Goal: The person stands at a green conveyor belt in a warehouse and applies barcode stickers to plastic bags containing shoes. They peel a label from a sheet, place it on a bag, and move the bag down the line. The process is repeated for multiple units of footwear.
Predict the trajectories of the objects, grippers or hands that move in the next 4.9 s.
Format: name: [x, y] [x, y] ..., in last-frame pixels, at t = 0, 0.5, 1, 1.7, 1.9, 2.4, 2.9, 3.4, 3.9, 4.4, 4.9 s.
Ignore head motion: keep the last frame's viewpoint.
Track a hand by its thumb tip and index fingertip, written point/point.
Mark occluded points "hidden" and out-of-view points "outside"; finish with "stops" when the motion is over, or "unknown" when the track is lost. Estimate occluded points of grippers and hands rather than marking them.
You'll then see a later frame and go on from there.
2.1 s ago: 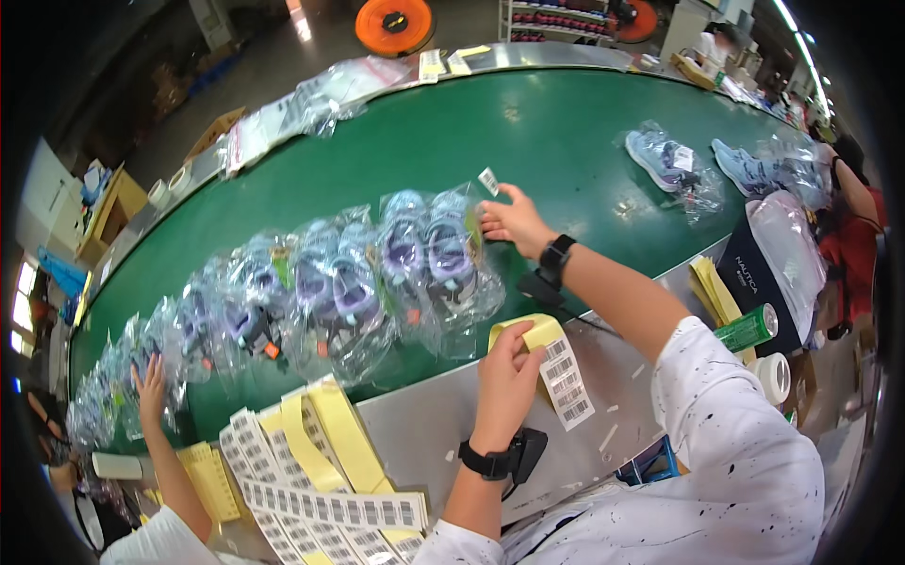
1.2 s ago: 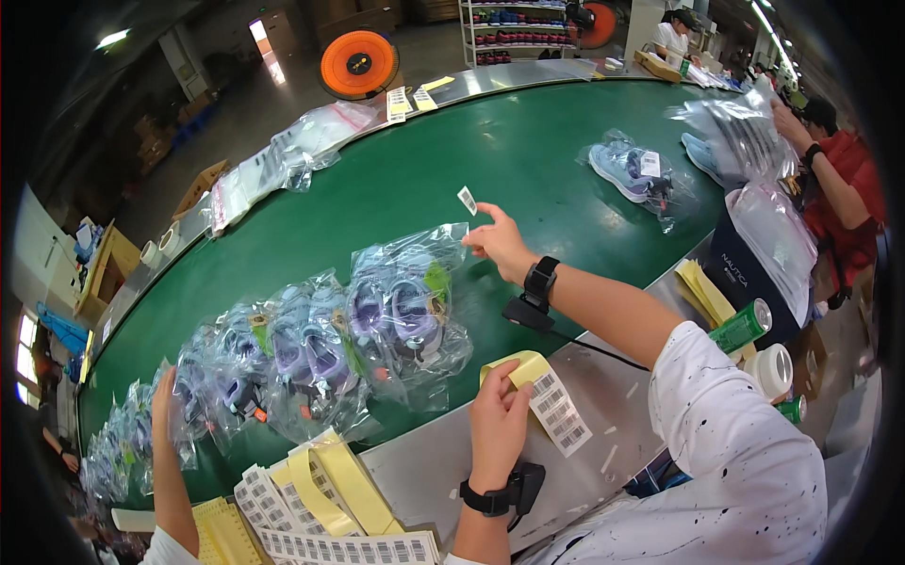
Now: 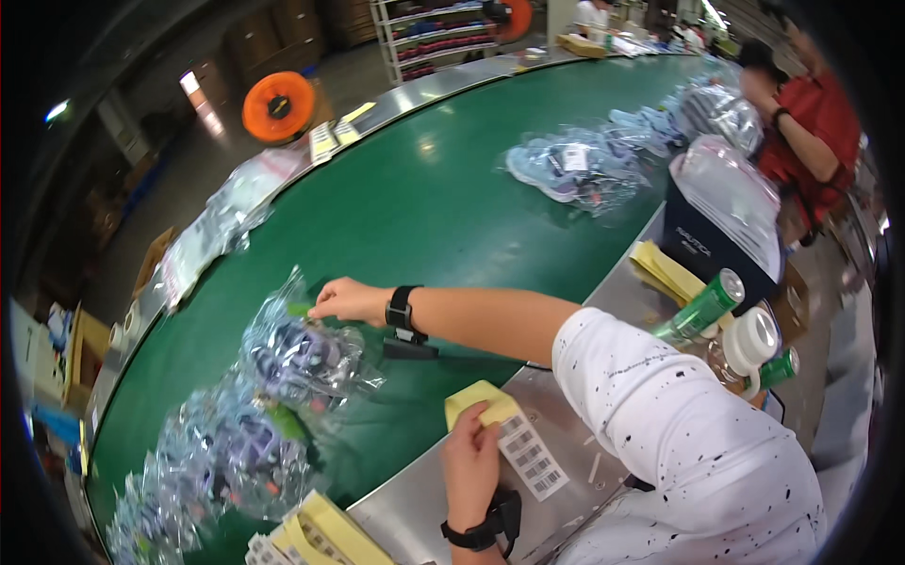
bagged pair of blue shoes: [304, 356] [237, 418] stops
bagged pair of blue shoes: [568, 169] [557, 166] [390, 327] [390, 327] [390, 327] [390, 327] [390, 327] [374, 342] [342, 361] [274, 350] [274, 350]
bagged pair of blue shoes: [639, 134] [639, 134] [639, 134] [639, 134] [639, 134] [639, 134] [639, 134] [639, 134] [639, 134] [570, 170] [523, 204]
barcode label strip with yellow backing: [509, 428] [492, 421] [478, 432] [488, 396] [444, 364] [455, 404] [474, 411] [491, 414] [517, 432] [504, 418] [488, 400]
small white barcode sticker: hidden hidden hidden hidden hidden [406, 416] [374, 247] [365, 258] [292, 279] stops
left hand: [497, 425]/[486, 404] [475, 416]/[463, 401] [446, 422]/[434, 410] [479, 416]/[441, 389] [459, 413]/[427, 393] [440, 416]/[434, 411] [442, 416]/[441, 416] [459, 415]/[456, 416] [519, 422]/[518, 421] [478, 411]/[474, 410] [468, 406]/[455, 387]
right hand: [320, 309]/[328, 306] [545, 198]/[542, 194] [444, 408]/[443, 400] [474, 358]/[477, 356] [417, 324]/[420, 326] [428, 370]/[432, 365] [384, 231]/[387, 229] [369, 249]/[373, 250] [397, 416]/[394, 413] [514, 188]/[513, 183] [514, 194]/[498, 188]

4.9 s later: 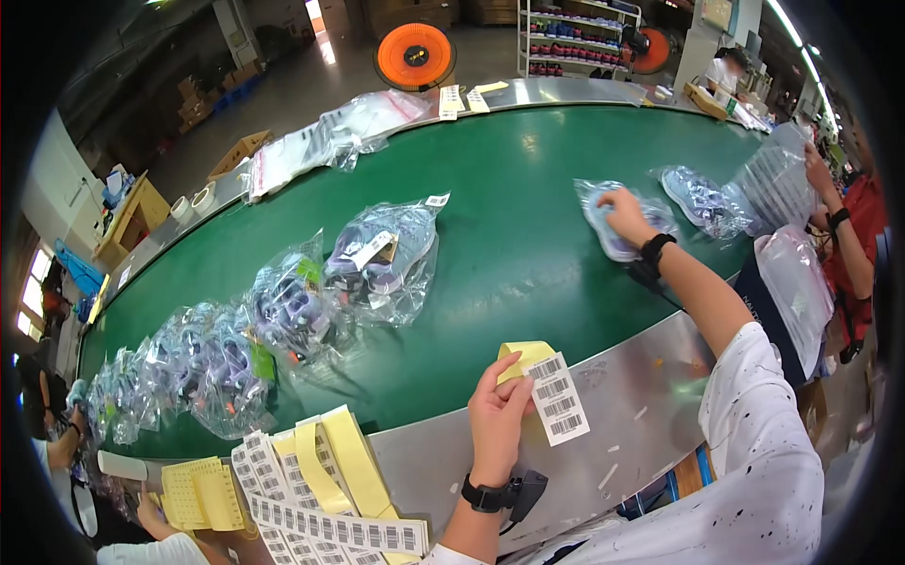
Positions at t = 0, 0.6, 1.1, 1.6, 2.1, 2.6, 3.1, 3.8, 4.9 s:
bagged pair of blue shoes: [622, 222] [456, 269] [456, 269] [448, 278] [450, 272] [466, 266] [370, 285] stops
bagged pair of blue shoes: [703, 202] [703, 202] [703, 202] [703, 202] [703, 202] [703, 202] [680, 194] [518, 264] [518, 264]
barcode label strip with yellow backing: [546, 381] [508, 383] [501, 366] [527, 371] [528, 369] [535, 374] [543, 378] [499, 367] [528, 369]
small white barcode sticker: hidden [498, 360] [504, 214] [535, 198] [526, 211] [517, 224] [507, 229] hidden hidden
left hand: [527, 381]/[518, 361] [485, 377]/[477, 366] [498, 378]/[469, 355] [520, 380]/[498, 357] [520, 377]/[502, 357] [521, 383]/[503, 362] [529, 384]/[514, 361] [477, 373]/[470, 359] [527, 377]/[523, 366]
right hand: [609, 215]/[597, 205] [493, 360]/[494, 352] [514, 243]/[513, 222] [511, 232]/[529, 202] [516, 207]/[515, 212] [488, 227]/[490, 225] [644, 208]/[646, 207] [520, 348]/[517, 344] [551, 365]/[548, 359]

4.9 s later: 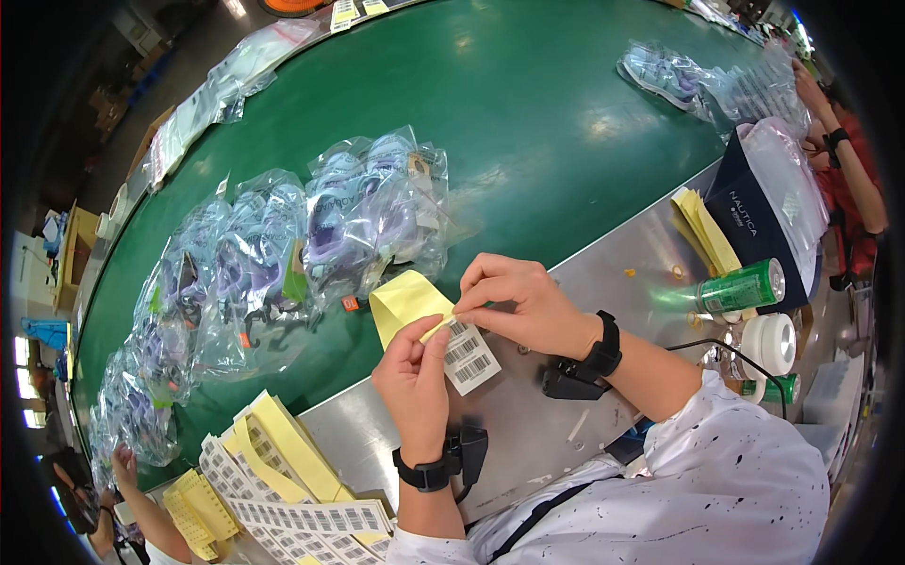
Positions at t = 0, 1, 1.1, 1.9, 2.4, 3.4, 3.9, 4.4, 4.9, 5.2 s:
bagged pair of blue shoes: [375, 209] [345, 200] [343, 203] [318, 215] [307, 223] [226, 287] stops
bagged pair of blue shoes: [665, 78] [665, 78] [665, 78] [665, 78] [665, 78] [659, 77] [380, 153] [290, 248] stops
barcode label strip with yellow backing: [441, 325] [430, 311] [427, 313] [428, 314] [437, 315] [466, 311] [453, 311] [426, 307] stops
small white barcode sticker: [455, 325] [336, 86] [333, 91] [316, 105] [305, 117] [233, 188] stops
small white barcode sticker: hidden hidden hidden hidden hidden hidden hidden [433, 353] [452, 355] [452, 356]
left hand: [443, 334]/[436, 318] [448, 319]/[439, 301] [447, 321]/[439, 303] [451, 333]/[434, 310] [464, 340]/[446, 317] [459, 335]/[454, 320] [449, 328]/[450, 315] [413, 322]/[409, 304] [462, 328]/[459, 309] [466, 329]/[464, 313]
right hand: [471, 317]/[465, 310] [363, 121]/[377, 101] [362, 125]/[375, 102] [360, 121]/[361, 126] [339, 133]/[338, 139] [636, 101]/[636, 100] [408, 183]/[386, 169] [461, 318]/[466, 321] [484, 310]/[487, 304] [490, 314]/[491, 309]

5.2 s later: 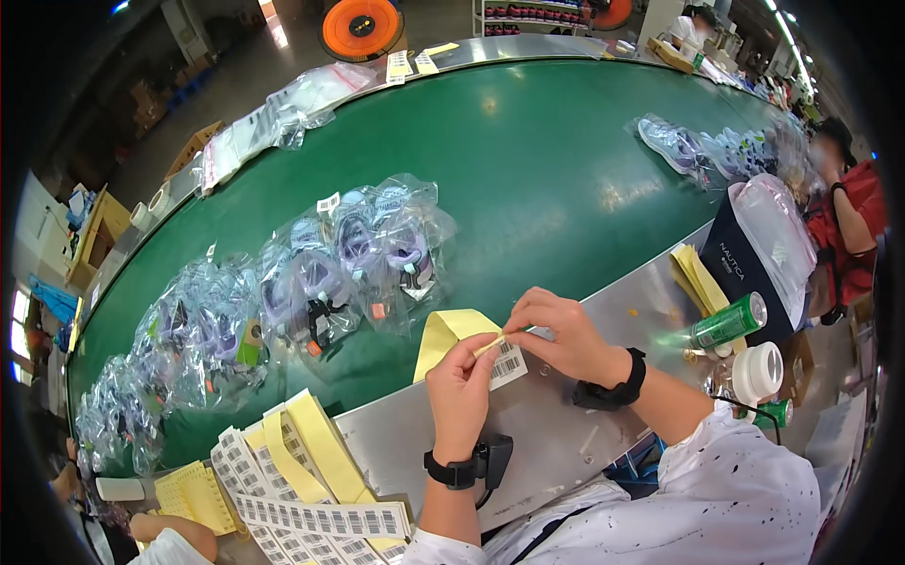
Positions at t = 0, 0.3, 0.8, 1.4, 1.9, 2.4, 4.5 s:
bagged pair of blue shoes: [392, 247] [392, 247] [369, 250] [371, 253] [363, 262] [286, 305] [286, 305]
bagged pair of blue shoes: [676, 148] [676, 148] [676, 148] [676, 148] [676, 148] [660, 140] [390, 244]
barcode label strip with yellow backing: [464, 335] [470, 329] [455, 324] [472, 322] [476, 321] [472, 325] [451, 322]
small white barcode sticker: [498, 346] [500, 348] [418, 156] [419, 133] [409, 173] [318, 211] [318, 211]
small white barcode sticker: hidden hidden [505, 348] [517, 346] [516, 349] [513, 348] [492, 334]
left hand: [494, 350]/[493, 338] [506, 355]/[490, 327] [496, 348]/[473, 324] [507, 349]/[484, 321] [506, 352]/[482, 324] [510, 355]/[475, 317] [480, 341]/[478, 326]
right hand: [516, 338]/[517, 333] [523, 335]/[527, 333] [411, 187]/[424, 169] [430, 150]/[435, 146] [406, 184]/[409, 183] [617, 154]/[622, 151] [510, 323]/[509, 318]

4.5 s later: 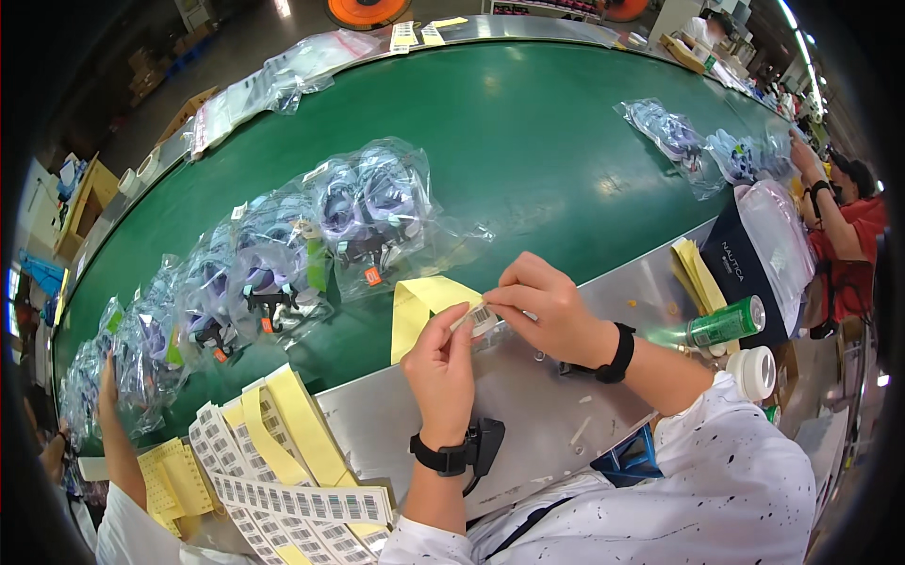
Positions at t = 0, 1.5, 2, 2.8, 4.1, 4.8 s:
bagged pair of blue shoes: [375, 212] [362, 212] [250, 321] stops
barcode label strip with yellow backing: [436, 301] [471, 295] [470, 297] [419, 305] hidden hidden
small white barcode sticker: [481, 316] [414, 124] [388, 136] [280, 215] stops
left hand: [467, 323]/[465, 306] [506, 330]/[484, 304] [511, 333]/[488, 305] [438, 319]/[424, 294] outside [382, 532]/[361, 522]
right hand: [501, 306]/[500, 300] [396, 159]/[413, 131] [397, 131]/[402, 127] [452, 202]/[455, 174] [512, 304]/[499, 287] [501, 320]/[490, 306]

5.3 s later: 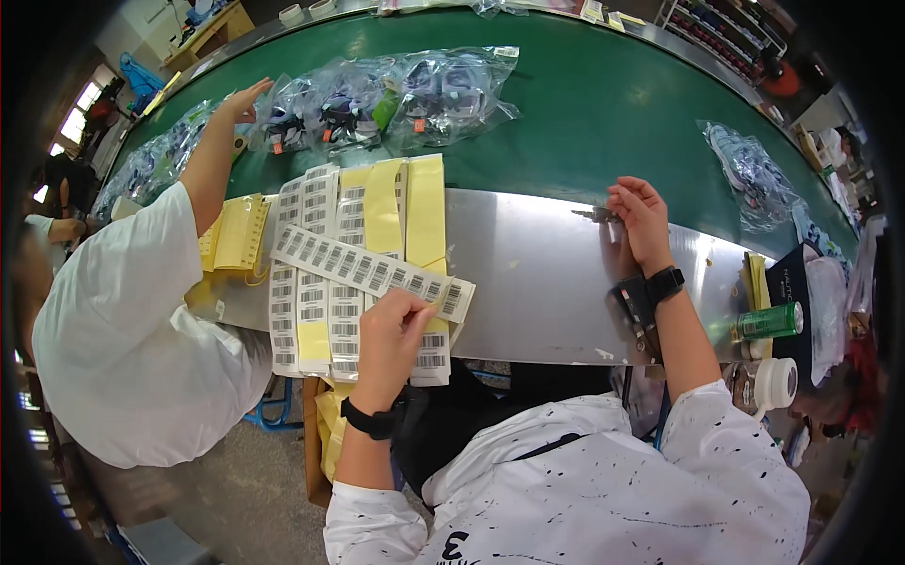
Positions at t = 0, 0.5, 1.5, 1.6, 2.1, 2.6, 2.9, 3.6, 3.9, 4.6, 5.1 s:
bagged pair of blue shoes: [747, 172] [747, 172] [747, 172] [747, 172] [747, 172] [747, 172] [747, 172] [747, 172] [699, 158] [566, 134] [554, 137]
long barcode label strip: [375, 273] [426, 292] [546, 359] [543, 361] [556, 369] [533, 360] [547, 320] [543, 329] [530, 321] stops
small white barcode sticker: hidden hidden hidden hidden [555, 288] [544, 271] [551, 270] hidden hidden [644, 99] [637, 94]
left hand: [430, 308]/[423, 310] [491, 368]/[489, 366] [498, 292]/[492, 264] [500, 300]/[498, 278] [527, 300]/[529, 282] [521, 278]/[519, 266] [534, 279]/[534, 265] [531, 255]/[525, 236] [521, 258]/[514, 240] [524, 253]/[521, 233] [530, 260]/[523, 240]
right hand: [626, 189]/[620, 180] [505, 297]/[487, 314] [552, 345]/[534, 320] [563, 307]/[554, 266] [584, 295]/[588, 288] [570, 278]/[576, 275] [567, 280]/[572, 275] [694, 144]/[708, 123] [714, 170]/[736, 164] [622, 114]/[638, 107] [619, 111]/[636, 100]

